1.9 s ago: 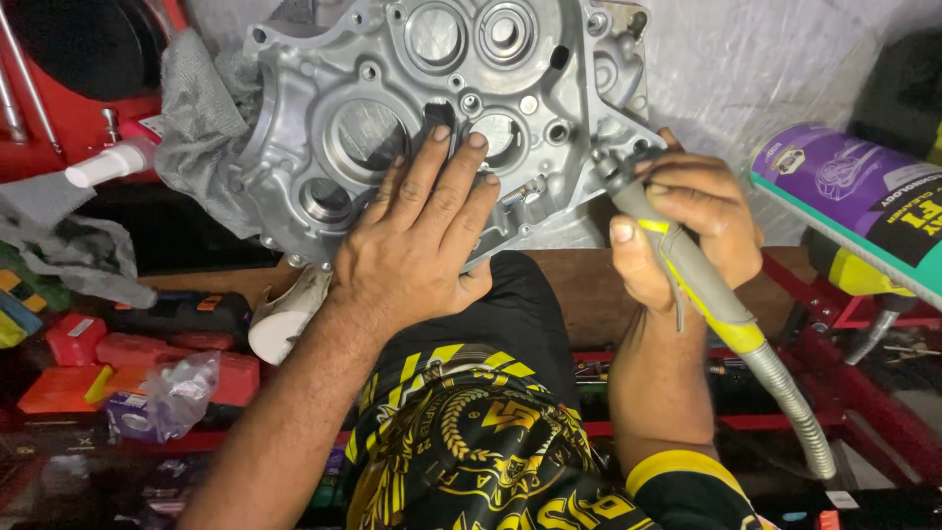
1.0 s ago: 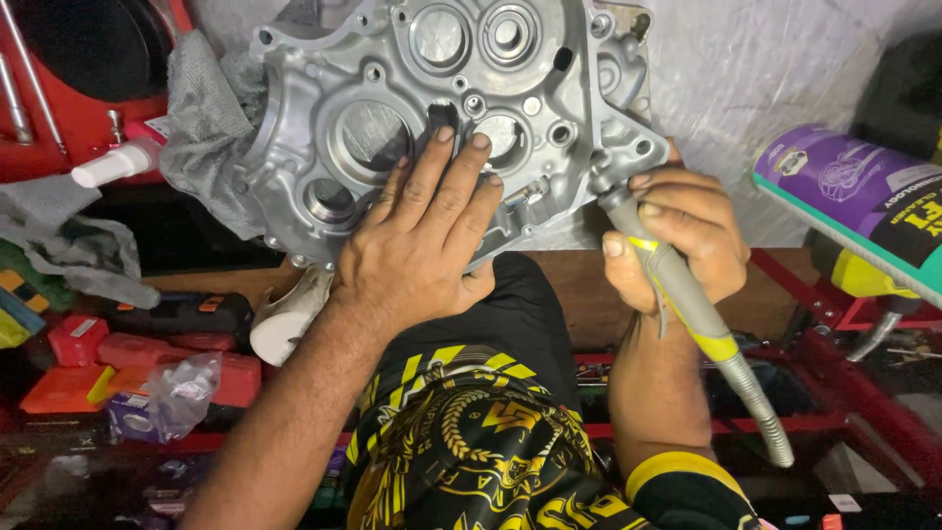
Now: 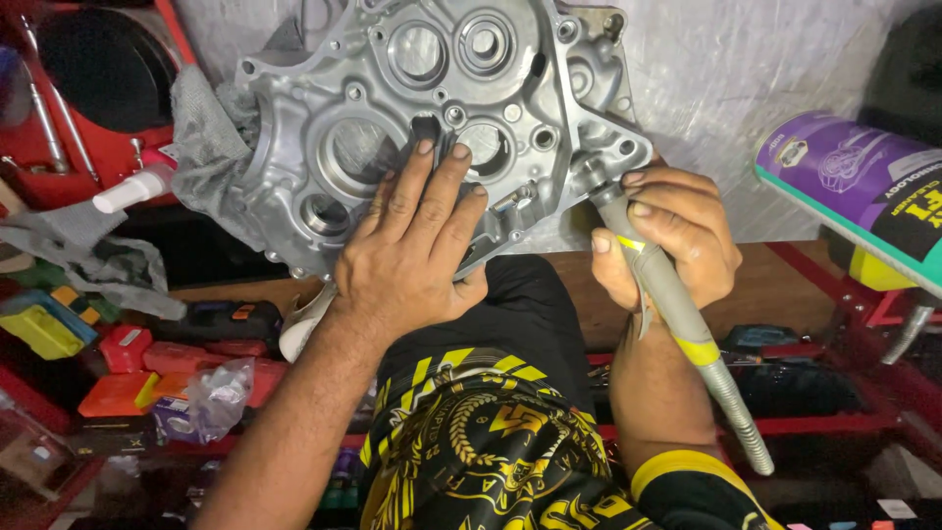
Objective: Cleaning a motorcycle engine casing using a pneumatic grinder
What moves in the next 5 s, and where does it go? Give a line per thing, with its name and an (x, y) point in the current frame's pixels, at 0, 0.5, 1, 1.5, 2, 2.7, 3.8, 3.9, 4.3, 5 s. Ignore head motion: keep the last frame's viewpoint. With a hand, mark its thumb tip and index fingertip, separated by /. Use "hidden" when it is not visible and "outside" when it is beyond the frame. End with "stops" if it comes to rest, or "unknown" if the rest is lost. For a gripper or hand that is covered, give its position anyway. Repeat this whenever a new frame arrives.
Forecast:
grey and yellow pneumatic grinder: (679, 309) (680, 307) (678, 311) (677, 313) (736, 402) (696, 468) (627, 326) (627, 319) (617, 322) (600, 321)
silver engine casing half: (419, 138) (419, 139) (420, 139) (420, 138) (397, 155) (394, 136) (385, 119) (383, 120) (385, 118) (381, 125)
left hand: (479, 250)/(480, 193) (475, 251)/(477, 190) (478, 249)/(478, 190) (477, 251)/(480, 193) (459, 269)/(459, 217) (403, 276)/(442, 211) (464, 257)/(457, 165) stops
right hand: (601, 235)/(641, 220) (603, 241)/(643, 222) (603, 243)/(642, 224) (599, 241)/(637, 224) (685, 345)/(724, 325) (638, 411)/(664, 384) (556, 253)/(591, 228) (556, 243)/(591, 221) (545, 255)/(578, 233) (535, 253)/(569, 231)

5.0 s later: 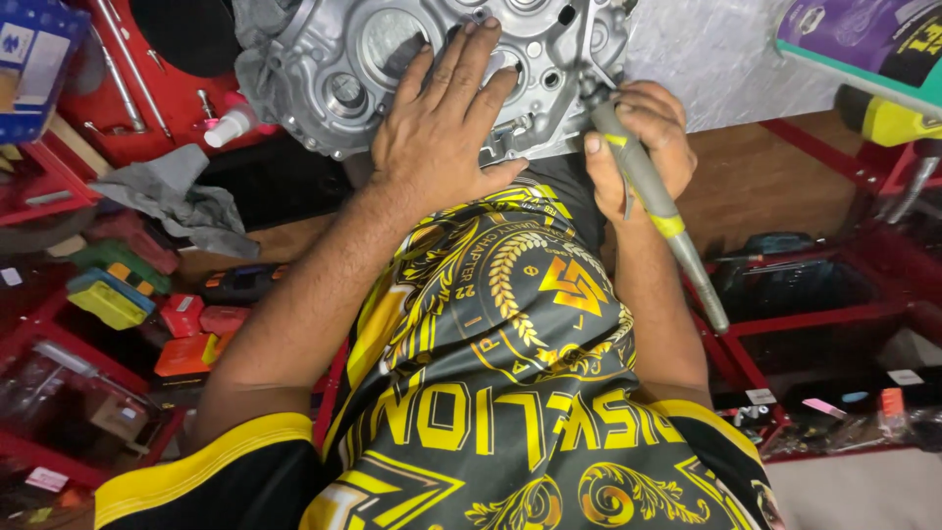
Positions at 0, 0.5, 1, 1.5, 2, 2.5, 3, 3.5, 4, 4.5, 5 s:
grey and yellow pneumatic grinder: (648, 185) (639, 201) (633, 198) (641, 193) (645, 190) (649, 192) (657, 193) (654, 189) (661, 192) (653, 192) (654, 197)
right hand: (591, 137)/(618, 115) (592, 148)/(618, 131) (584, 145)/(611, 126) (586, 135)/(617, 116) (595, 136)/(623, 120) (600, 139)/(632, 121) (611, 138)/(642, 125) (607, 132)/(635, 123) (618, 135)/(647, 123) (606, 136)/(633, 125) (606, 143)/(631, 130)

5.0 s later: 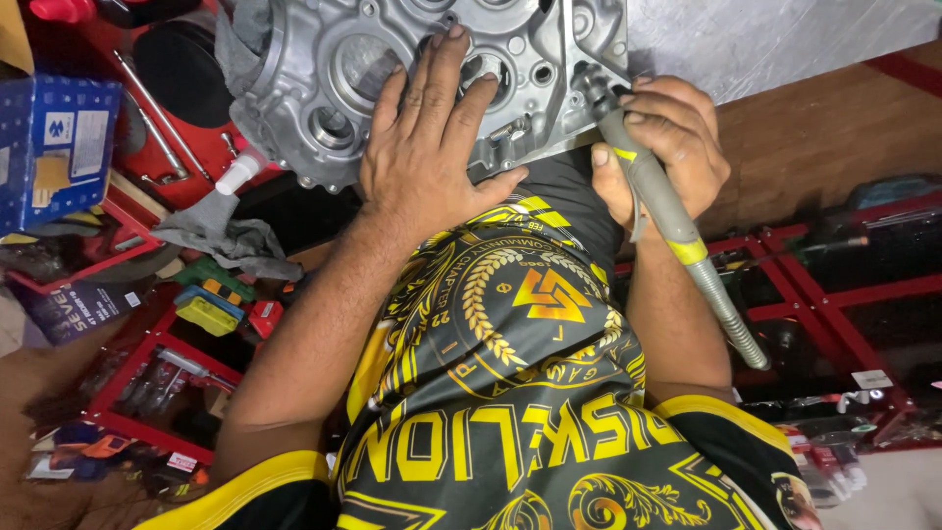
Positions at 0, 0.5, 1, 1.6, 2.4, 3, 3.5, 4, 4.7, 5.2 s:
grey and yellow pneumatic grinder: (662, 205) (660, 190) (663, 203) (701, 185) (711, 222) (712, 190) (712, 176) (696, 186) (680, 195) (686, 193)
silver engine casing half: (415, 66) (413, 70) (413, 70) (411, 70) (417, 66) (437, 37) stops
left hand: (526, 168)/(486, 79) (525, 170)/(488, 78) (522, 170)/(487, 78) (521, 172)/(486, 80) (519, 169)/(485, 84) (541, 145)/(502, 50) stops
right hand: (596, 149)/(630, 127) (587, 136)/(619, 114) (586, 157)/(616, 132) (624, 135)/(662, 105) (654, 173)/(695, 150) (661, 144)/(700, 123) (668, 144)/(696, 120) (652, 150)/(685, 129) (631, 166)/(661, 141) (633, 161)/(667, 134)

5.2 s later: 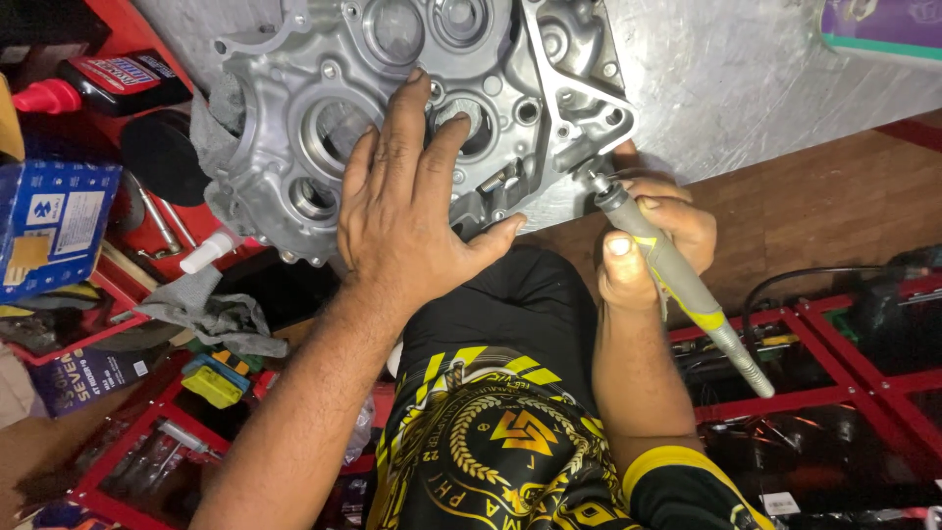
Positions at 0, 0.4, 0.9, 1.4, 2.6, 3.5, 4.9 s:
grey and yellow pneumatic grinder: (680, 277) (711, 260) (710, 265) (753, 265) (687, 279) (677, 280) (668, 261)
silver engine casing half: (396, 115) (396, 114) (393, 113) (394, 115) (384, 119) (372, 120) (370, 116)
left hand: (519, 222)/(461, 124) (518, 221)/(463, 127) (517, 221)/(460, 125) (501, 219)/(469, 137) (451, 239)/(457, 140) (448, 199)/(394, 129) (449, 197)/(405, 126)
right hand: (614, 240)/(651, 209) (649, 221)/(688, 191) (648, 228)/(677, 198) (685, 222)/(726, 189) (614, 249)/(657, 214) (601, 244)/(650, 212) (588, 226)/(630, 190)

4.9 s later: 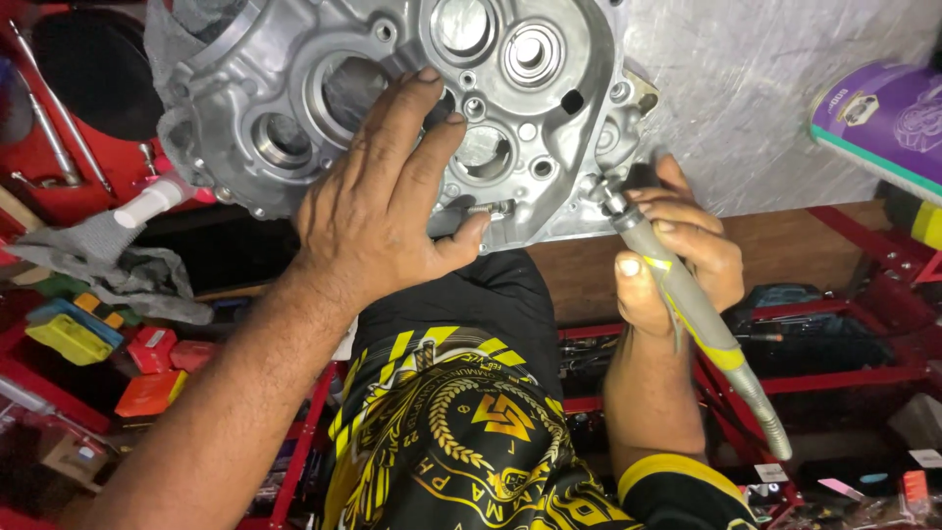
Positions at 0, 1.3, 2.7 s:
grey and yellow pneumatic grinder: (695, 308) (693, 302) (722, 338)
right hand: (625, 261)/(667, 235) (614, 253)/(646, 223) (658, 296)/(696, 274)

